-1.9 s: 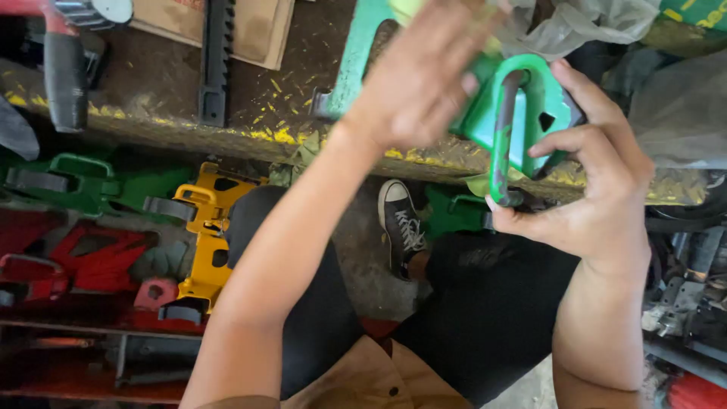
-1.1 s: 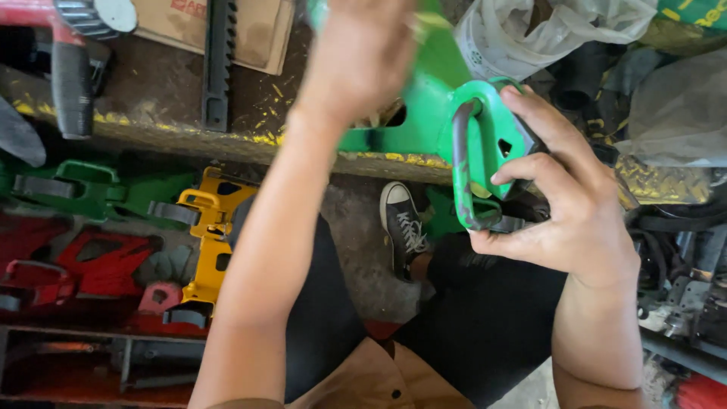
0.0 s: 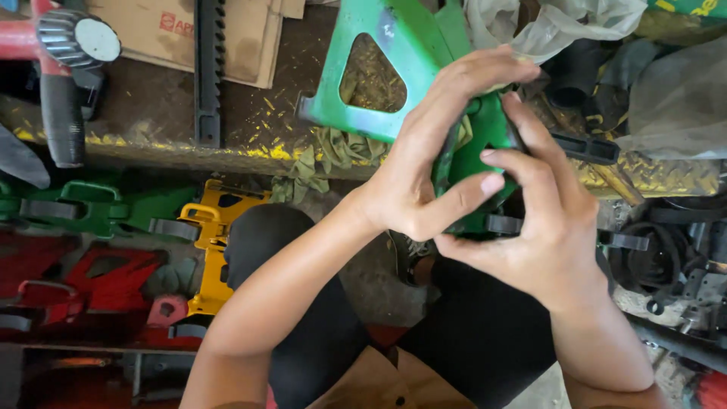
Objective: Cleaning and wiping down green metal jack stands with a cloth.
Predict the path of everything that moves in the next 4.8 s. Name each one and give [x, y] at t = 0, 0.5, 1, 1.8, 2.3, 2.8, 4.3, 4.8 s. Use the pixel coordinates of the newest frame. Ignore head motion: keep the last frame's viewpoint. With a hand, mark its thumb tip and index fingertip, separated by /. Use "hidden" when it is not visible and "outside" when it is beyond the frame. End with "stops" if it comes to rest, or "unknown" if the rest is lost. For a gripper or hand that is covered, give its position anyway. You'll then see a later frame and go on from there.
green metal jack stand: [420, 85] [422, 75] [422, 88] [425, 105] [430, 124] [407, 129] [351, 120] [349, 130]
yellow-green cloth: [468, 119] [466, 117] [489, 112] [506, 127] [483, 81] [457, 144] [426, 27] [423, 23]
left hand: [490, 193]/[514, 78] [449, 156]/[493, 109] [454, 165]/[480, 115] [477, 148]/[478, 136] [416, 135]/[452, 62] [398, 141]/[437, 91] [324, 153]/[305, 90] [317, 162]/[301, 98]
right hand: [439, 218]/[492, 151] [431, 231]/[489, 134] [498, 126]/[517, 57] [485, 147]/[526, 71] [500, 98]/[513, 81] [457, 153]/[433, 133] [455, 32]/[452, 15] unknown

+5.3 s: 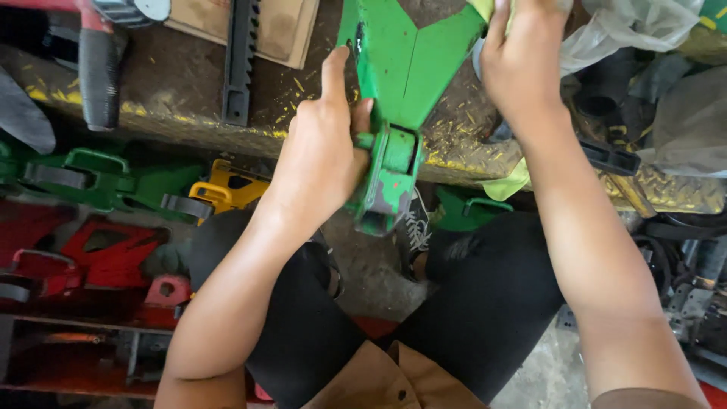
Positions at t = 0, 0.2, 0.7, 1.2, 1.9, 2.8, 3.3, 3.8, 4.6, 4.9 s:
green metal jack stand: [395, 102] [408, 83] [411, 85] [413, 84] [414, 90] [424, 70] [427, 53] [435, 56] [406, 50] [397, 41]
yellow-green cloth: [471, 11] [471, 8] [412, 55] [411, 48] [469, 67] [436, 110] [450, 121] [444, 99] [426, 120] [494, 40]
left hand: [362, 117]/[337, 50] [378, 82]/[344, 33] [385, 61]/[359, 22] [380, 63]/[361, 29] [361, 151]/[414, 82] [418, 126]/[406, 47] [432, 133]/[406, 16] [436, 123]/[413, 20] [419, 103]/[392, 28] [400, 108]/[387, 26]

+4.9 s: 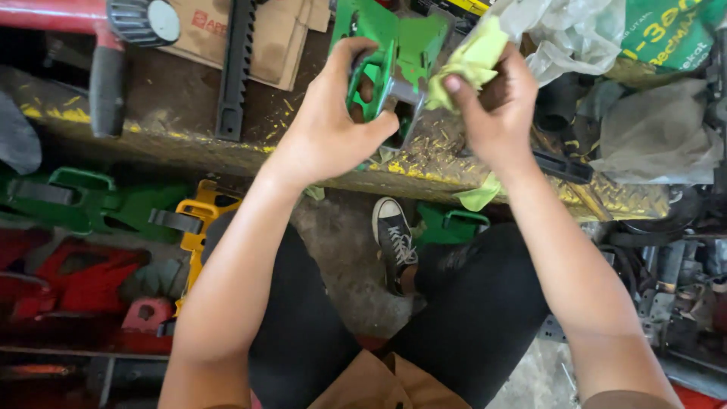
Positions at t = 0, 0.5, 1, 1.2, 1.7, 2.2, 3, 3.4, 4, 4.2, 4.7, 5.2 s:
green metal jack stand: [392, 62] [407, 62] [403, 67] [403, 71] [407, 76] [404, 70] [406, 65] [402, 61] [418, 68] [403, 70] [410, 70] [407, 56]
yellow-green cloth: [470, 64] [442, 57] [469, 52] [450, 45] [452, 55] [441, 55] [445, 63] [446, 70] [391, 102] [387, 110] [394, 125] [397, 100]
left hand: [395, 119]/[383, 51] [391, 124]/[386, 44] [396, 118]/[384, 52] [397, 117]/[385, 52] [400, 121]/[388, 51] [396, 117]/[392, 49] [394, 111]/[390, 43] [390, 76]/[390, 43] [389, 69]/[391, 46] stops
right hand: [447, 81]/[460, 60] [447, 63]/[426, 58] [493, 36]/[480, 42] [454, 59]/[447, 35] [460, 68]/[465, 45] [448, 71]/[454, 53] [443, 69]/[427, 62] [468, 64]/[471, 58] [385, 141]/[393, 99] [381, 144]/[386, 113] [380, 161]/[391, 138] [392, 144]/[403, 126]

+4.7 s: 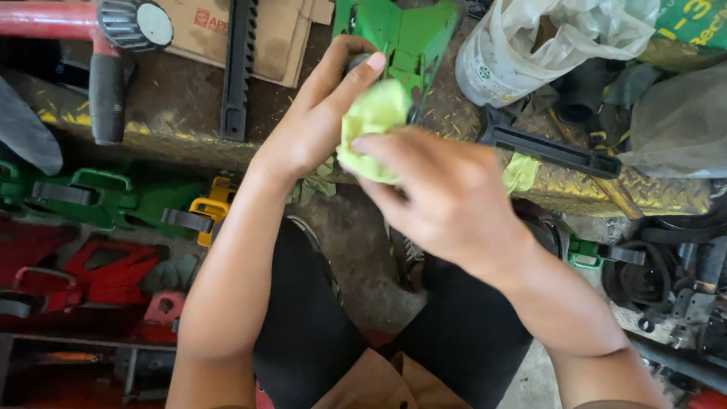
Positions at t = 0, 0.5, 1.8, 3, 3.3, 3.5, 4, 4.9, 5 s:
green metal jack stand: [400, 62] [397, 48] [392, 72] [392, 81] [391, 83] [390, 85] [394, 82] [394, 75] [396, 74]
yellow-green cloth: [375, 127] [379, 99] [367, 186] [427, 16] [425, 14] [381, 35] [423, 21] [453, 80] [448, 81]
left hand: [376, 61]/[380, 54] [373, 59]/[379, 51] [372, 71]/[364, 67] [367, 88]/[363, 88] [364, 87]/[363, 89] [363, 93]/[361, 92] [367, 90]/[365, 89] [367, 76]/[358, 80] [369, 74]/[359, 79]
right hand: [362, 166]/[370, 143] [376, 146]/[385, 129] [395, 183]/[389, 172] [455, 54]/[425, 18] [450, 64]/[421, 11] [437, 89]/[397, 30] [445, 90]/[450, 9] [468, 83]/[458, 64] [456, 93]/[446, 72]

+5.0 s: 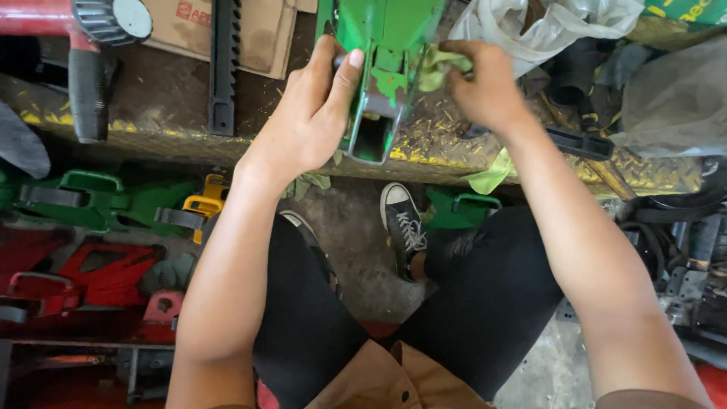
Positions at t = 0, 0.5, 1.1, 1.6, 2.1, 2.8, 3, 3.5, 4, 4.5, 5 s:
yellow-green cloth: [440, 66] [441, 52] [424, 77] [427, 15] [410, 14] [389, 13] [406, 11] [419, 8] [415, 72] [404, 108] [408, 108]
right hand: [448, 77]/[437, 56] [430, 69]/[424, 50] [424, 81]/[424, 64] [435, 34]/outside [427, 43]/[413, 15] [411, 39]/[401, 12] [428, 39]/[420, 13] [427, 29]/[424, 5] [416, 99]/[414, 69] [409, 120]/[413, 100] [413, 113]/[414, 96]

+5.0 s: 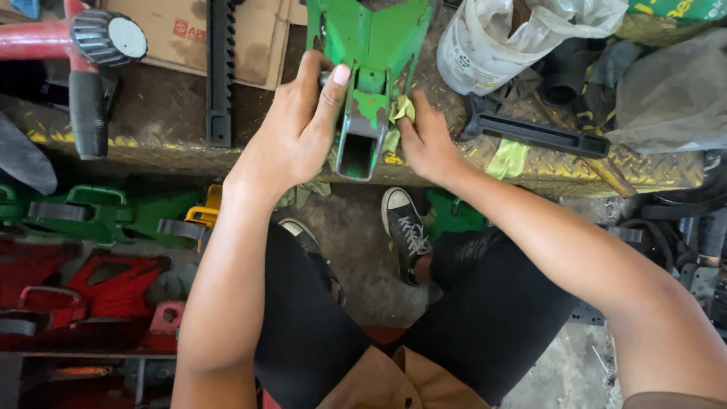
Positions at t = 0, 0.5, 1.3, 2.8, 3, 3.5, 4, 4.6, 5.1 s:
green metal jack stand: [367, 75] [370, 74] [376, 72] [371, 81] [351, 89] [347, 87] [373, 68] [423, 84] [410, 74]
yellow-green cloth: [400, 114] [412, 90] [430, 44] [340, 76] [330, 68] [355, 64] [419, 81] [451, 54] outside
left hand: [343, 72]/[333, 74] [344, 69]/[335, 76] [347, 69]/[337, 73] [315, 50]/[341, 24] [313, 50]/[342, 28] [324, 57]/[360, 51] [416, 77]/[420, 44] [431, 49]/[431, 40] outside
right hand: [405, 118]/[405, 101] [423, 86]/[428, 66] [432, 63]/[431, 39] [346, 88]/[347, 57] [330, 120]/[334, 47] [335, 182]/[355, 119] [379, 175]/[401, 89] [424, 170]/[448, 128] [433, 168]/[455, 130]

